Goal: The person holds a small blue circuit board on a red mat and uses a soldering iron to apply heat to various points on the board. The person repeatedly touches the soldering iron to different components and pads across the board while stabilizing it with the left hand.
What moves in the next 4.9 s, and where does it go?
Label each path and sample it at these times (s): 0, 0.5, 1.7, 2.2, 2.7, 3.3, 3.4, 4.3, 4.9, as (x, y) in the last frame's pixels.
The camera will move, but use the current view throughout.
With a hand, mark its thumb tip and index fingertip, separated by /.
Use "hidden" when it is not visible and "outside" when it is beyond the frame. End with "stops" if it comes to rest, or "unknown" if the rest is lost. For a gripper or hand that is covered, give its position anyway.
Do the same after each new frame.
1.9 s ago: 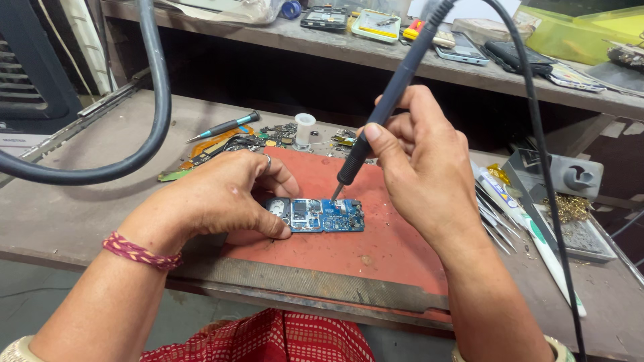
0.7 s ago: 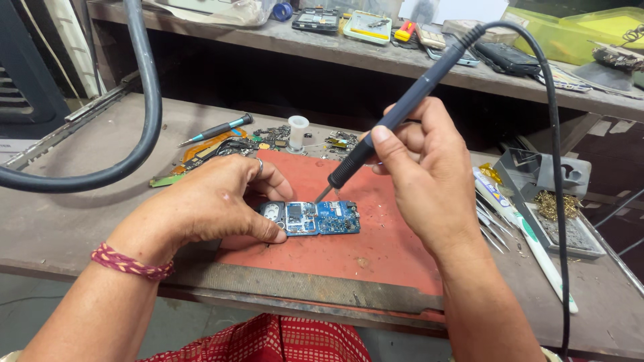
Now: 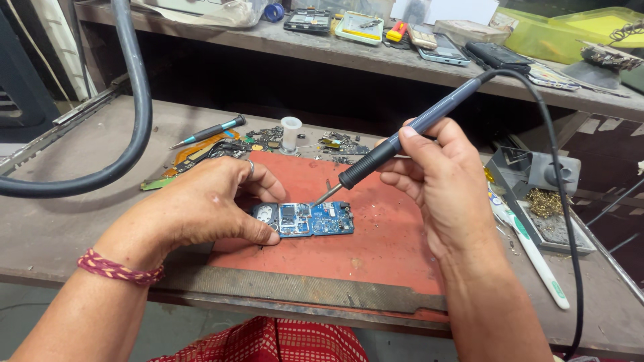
dark blue soldering iron: (406, 134) (398, 129) (374, 105) (373, 106) (376, 100) (362, 99) (364, 97) (366, 105) (361, 101)
right hand: (409, 129)/(406, 132) (385, 132)/(393, 127) (353, 124)/(367, 119) (351, 124)/(367, 119) (355, 121)/(371, 114) (345, 118)/(359, 109) (345, 118)/(359, 109) (351, 125)/(364, 117) (344, 125)/(358, 116)

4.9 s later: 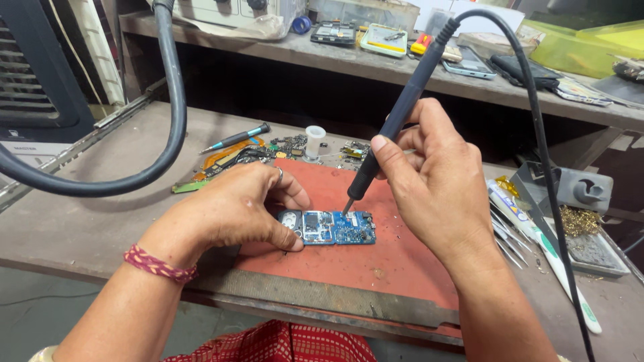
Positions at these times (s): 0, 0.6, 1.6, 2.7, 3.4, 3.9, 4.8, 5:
dark blue soldering iron: (397, 117) (399, 116) (395, 114) (400, 117) (399, 118) (384, 121) (381, 122) (380, 125)
right hand: (380, 139)/(393, 130) (382, 134)/(396, 126) (376, 135)/(390, 126) (384, 136)/(398, 128) (383, 136)/(396, 129) (369, 135)/(379, 126) (366, 141)/(375, 125) (360, 141)/(375, 133)

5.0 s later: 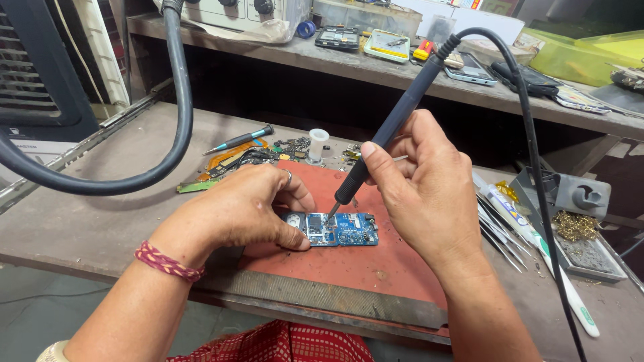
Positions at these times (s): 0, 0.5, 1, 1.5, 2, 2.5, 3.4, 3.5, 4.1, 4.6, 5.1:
dark blue soldering iron: (387, 130) (387, 136) (399, 135) (394, 137) (394, 146) (396, 138) (392, 137) (392, 137) (390, 136) stops
right hand: (368, 145)/(383, 137) (368, 155)/(380, 137) (372, 146)/(389, 144) (373, 156)/(382, 138) (364, 162)/(381, 147) (369, 150)/(384, 138) (365, 152)/(379, 141) (364, 151)/(378, 140) (365, 152)/(378, 139) (350, 161)/(367, 138) (352, 158)/(366, 141)

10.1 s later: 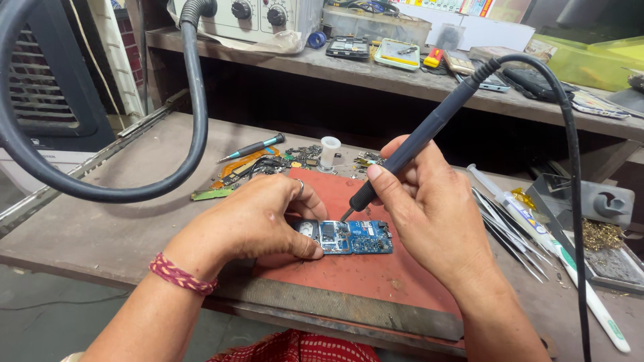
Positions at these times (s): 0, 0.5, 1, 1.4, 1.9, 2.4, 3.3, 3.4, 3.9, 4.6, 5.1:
dark blue soldering iron: (412, 146) (416, 145) (414, 151) (422, 150) (501, 133) (549, 138) (577, 162) (575, 163) (550, 152) (532, 147) (532, 147)
small blue circuit board: (342, 237) (343, 239) (343, 241) (346, 240) (400, 239) (445, 226) (437, 227) (437, 227) (431, 224) (425, 218) (428, 220)
left hand: (317, 259)/(321, 224) (317, 260)/(320, 223) (322, 263)/(326, 227) (322, 262)/(325, 225) (377, 252)/(387, 201) (421, 237)/(431, 196) (409, 237)/(416, 211) (408, 239)/(415, 213) (403, 234)/(408, 209) (399, 229)/(404, 202) (403, 233)/(411, 206)
right hand: (375, 170)/(384, 160) (377, 170)/(386, 164) (377, 174)/(390, 169) (386, 170)/(398, 165) (466, 154)/(474, 152) (517, 155)/(525, 158) (538, 165)/(548, 168) (534, 166)/(545, 171) (514, 154)/(522, 168) (497, 153)/(505, 165) (494, 153)/(502, 163)

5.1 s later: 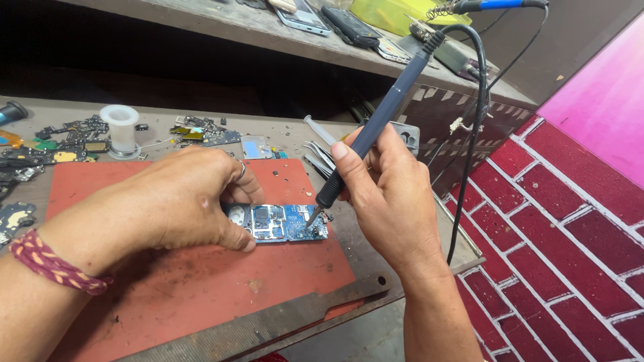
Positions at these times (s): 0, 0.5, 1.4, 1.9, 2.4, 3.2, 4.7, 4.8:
left hand: (251, 251)/(254, 209) (253, 249)/(257, 210) (250, 250)/(254, 213) (251, 250)/(255, 214) (249, 249)/(251, 214) (253, 249)/(259, 210) (259, 237)/(266, 197) (258, 238)/(262, 198)

